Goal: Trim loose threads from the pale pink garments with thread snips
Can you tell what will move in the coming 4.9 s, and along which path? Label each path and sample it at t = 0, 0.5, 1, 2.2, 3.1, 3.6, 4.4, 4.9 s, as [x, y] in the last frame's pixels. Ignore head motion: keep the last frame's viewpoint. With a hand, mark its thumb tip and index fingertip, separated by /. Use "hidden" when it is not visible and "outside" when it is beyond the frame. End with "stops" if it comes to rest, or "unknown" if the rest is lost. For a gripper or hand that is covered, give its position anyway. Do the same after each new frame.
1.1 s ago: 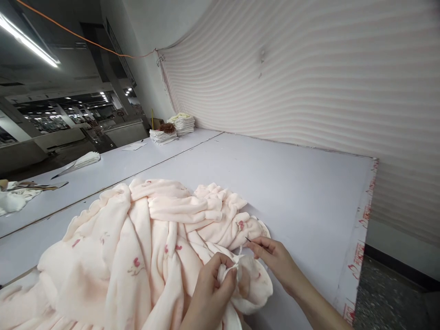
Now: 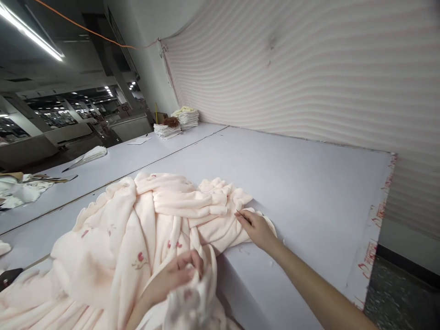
black thread snips: [242, 215] [245, 219] [255, 226] [252, 265] [256, 261] [240, 265] [243, 264] [252, 244]
pale pink fleece garments: [196, 298] [218, 238] [221, 236] [226, 275] [226, 277] [222, 285] [223, 287] [232, 270]
left hand: [204, 274]/[206, 277] [236, 294]/[236, 296] [248, 324]/[243, 299] [215, 267]/[219, 273] [215, 269]/[220, 274] [220, 260]/[219, 254] [225, 261]/[225, 262] [215, 256]/[215, 259]
right hand: [239, 217]/[235, 217] [241, 217]/[236, 215] [243, 223]/[243, 232] [245, 270]/[237, 263] [235, 267]/[234, 255] [228, 265]/[225, 262] [230, 264]/[224, 256] [245, 246]/[242, 235]

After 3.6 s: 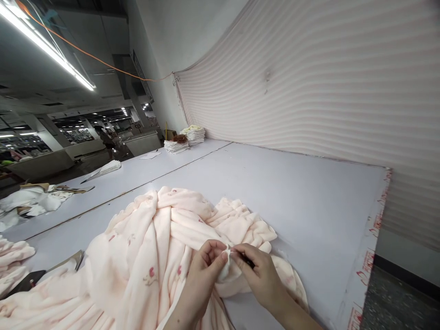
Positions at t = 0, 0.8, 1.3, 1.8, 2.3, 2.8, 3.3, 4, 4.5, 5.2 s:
black thread snips: [245, 258] [247, 259] [256, 244] [275, 259] [271, 267] [274, 276] [276, 285] [272, 284] [260, 278] [257, 266]
pale pink fleece garments: [230, 273] [231, 276] [238, 263] [248, 259] [255, 270] [247, 277] [251, 287] [250, 290] [240, 288] [241, 297]
left hand: [228, 251]/[227, 249] [232, 253]/[232, 257] [224, 248]/[224, 253] [232, 248]/[237, 242] [246, 263]/[253, 244] [238, 279]/[228, 280] [236, 278]/[242, 282] [238, 277]/[245, 283] [237, 260]/[237, 267] [238, 277]/[239, 261]
right hand: [235, 258]/[232, 257] [236, 258]/[231, 252] [249, 245]/[247, 237] [263, 250]/[264, 257] [263, 265]/[254, 255] [262, 271]/[261, 275] [261, 283]/[255, 273] [261, 285]/[256, 286] [249, 270]/[246, 260] [247, 261]/[247, 271]

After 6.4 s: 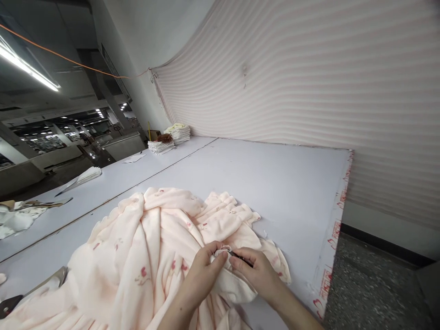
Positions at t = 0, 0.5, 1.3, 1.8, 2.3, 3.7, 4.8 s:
black thread snips: [241, 258] [246, 215] [257, 240] [257, 241] [245, 252] [259, 233] [259, 255]
pale pink fleece garments: [231, 280] [215, 269] [239, 278] [237, 281] [234, 289] hidden [236, 286]
left hand: [227, 251]/[230, 258] [209, 235]/[212, 234] [235, 249]/[232, 239] [225, 248]/[227, 252] [228, 248]/[230, 255] unknown
right hand: [231, 258]/[228, 268] [243, 217]/[242, 215] [248, 240]/[249, 244] [253, 241]/[252, 241] [239, 253]/[234, 244] [257, 238]/[253, 235] [255, 257]/[251, 251]

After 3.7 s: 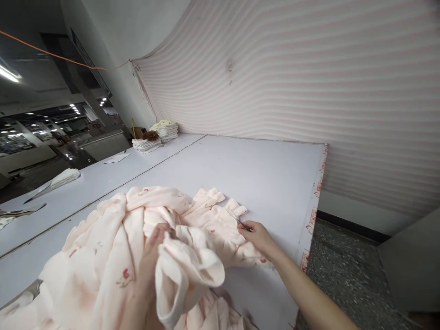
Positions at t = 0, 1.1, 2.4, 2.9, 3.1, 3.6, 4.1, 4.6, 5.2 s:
black thread snips: [245, 226] [243, 247] [226, 251] [225, 241] [229, 255] [228, 251] [255, 234] [258, 235] [265, 248]
pale pink fleece garments: hidden [222, 279] [209, 289] [212, 292] [212, 290] [214, 290] [186, 279] [220, 283] [244, 266]
right hand: [243, 231]/[240, 228] [239, 249]/[236, 244] [214, 251]/[214, 247] [217, 243]/[219, 243] [220, 254]/[216, 248] [221, 248]/[217, 250] [243, 232]/[242, 246] [256, 237]/[252, 234] [257, 248]/[251, 244]

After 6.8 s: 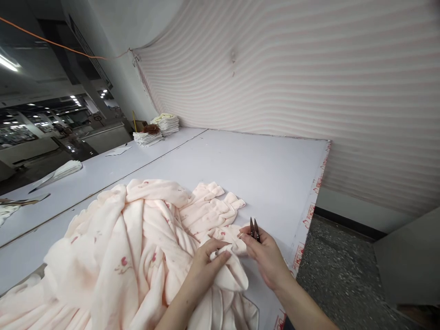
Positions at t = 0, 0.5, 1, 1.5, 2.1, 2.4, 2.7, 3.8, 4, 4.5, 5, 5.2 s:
black thread snips: [255, 232] [246, 257] [247, 258] [244, 248] [265, 232] [266, 245] [252, 234] [252, 234] [252, 243] [246, 244] stops
pale pink fleece garments: [230, 273] [230, 278] [232, 275] [234, 270] [235, 263] [240, 260] [239, 256] [234, 259] [233, 261] [235, 270] stops
left hand: [229, 250]/[233, 252] [228, 256]/[235, 253] [224, 260]/[223, 261] [223, 264]/[225, 272] [233, 251]/[235, 241] [237, 248]/[238, 247] [230, 246]/[225, 252] [228, 243]/[231, 248] [225, 240]/[227, 244] [234, 247]/[235, 251] [231, 242]/[233, 244] [231, 244]/[234, 244]
right hand: [242, 234]/[243, 234] [237, 258]/[235, 262] [238, 255]/[237, 257] [243, 251]/[244, 252] [258, 234]/[257, 235] [256, 245]/[253, 237] [246, 233]/[246, 233] [243, 232]/[246, 235] [243, 243]/[240, 239] [238, 239]/[237, 245] [237, 245]/[234, 243] [238, 244]/[234, 244]

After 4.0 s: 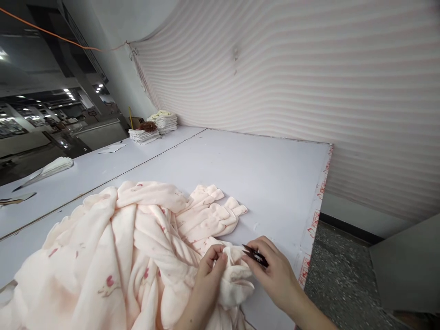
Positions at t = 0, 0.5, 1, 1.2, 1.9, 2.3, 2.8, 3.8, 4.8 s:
black thread snips: [256, 257] [250, 257] [247, 259] [250, 260] [267, 282] [260, 266] [261, 266] [242, 219] [244, 247]
pale pink fleece garments: [235, 278] [237, 288] [236, 288] [238, 288] [243, 287] [245, 289] [247, 289] [224, 237] [227, 266]
left hand: [226, 253]/[228, 257] [236, 260]/[236, 264] [233, 255]/[235, 256] [233, 257]/[235, 256] [229, 269]/[237, 268] [231, 270]/[240, 270] [232, 271]/[239, 270] [223, 263]/[222, 245] [217, 248]/[218, 248]
right hand: [246, 256]/[243, 251] [240, 252]/[239, 258] [240, 259]/[235, 255] [240, 257]/[236, 257] [257, 286]/[256, 278] [251, 265]/[243, 260] [252, 266]/[245, 265] [236, 218]/[236, 222] [233, 244]/[232, 238]

